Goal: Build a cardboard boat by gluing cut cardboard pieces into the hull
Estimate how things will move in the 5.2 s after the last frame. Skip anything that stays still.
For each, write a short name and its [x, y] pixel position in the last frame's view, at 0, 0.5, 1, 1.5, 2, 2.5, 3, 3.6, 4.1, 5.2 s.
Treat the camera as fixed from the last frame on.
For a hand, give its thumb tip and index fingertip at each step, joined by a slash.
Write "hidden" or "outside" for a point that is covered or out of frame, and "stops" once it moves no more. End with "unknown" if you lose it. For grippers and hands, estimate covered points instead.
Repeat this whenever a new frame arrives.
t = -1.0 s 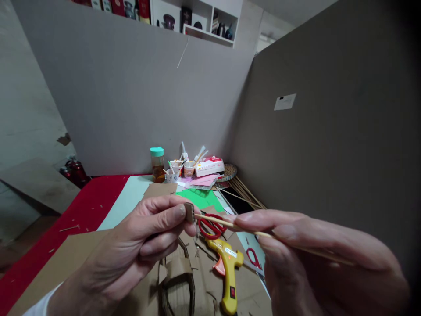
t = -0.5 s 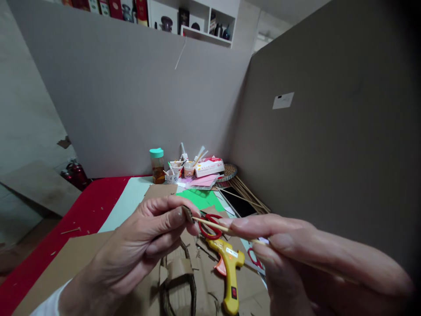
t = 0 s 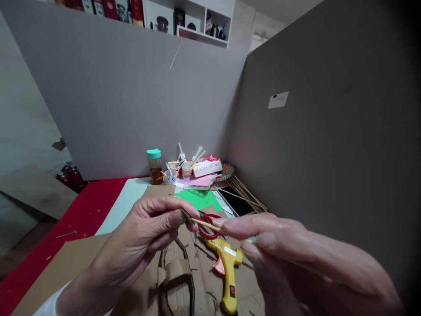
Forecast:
thin wooden stick: [240, 236] [245, 235] [238, 215] [234, 213] [231, 213] [225, 217] [222, 212] [216, 218] [201, 228] outside
small cardboard paddle blade: [185, 216] [188, 214] [194, 214] [198, 232] [201, 236] [206, 255] [207, 244] [202, 252] [193, 244] hidden
left hand: [202, 209]/[199, 214] [200, 209]/[197, 213] [205, 212]/[204, 219] [205, 230]/[200, 253] [209, 231]/[201, 261] [204, 219]/[201, 248] [214, 244]/[209, 280] [208, 244]/[200, 283] [203, 245]/[196, 262] [138, 175]/[137, 176]
right hand: [240, 244]/[243, 246] [235, 237]/[239, 236] [233, 216]/[235, 213] [229, 207]/[235, 215] [225, 211]/[228, 219] [218, 209]/[212, 185] [218, 205]/[212, 180] [210, 211]/[202, 186] [197, 225]/[183, 215] [183, 229]/[180, 234]

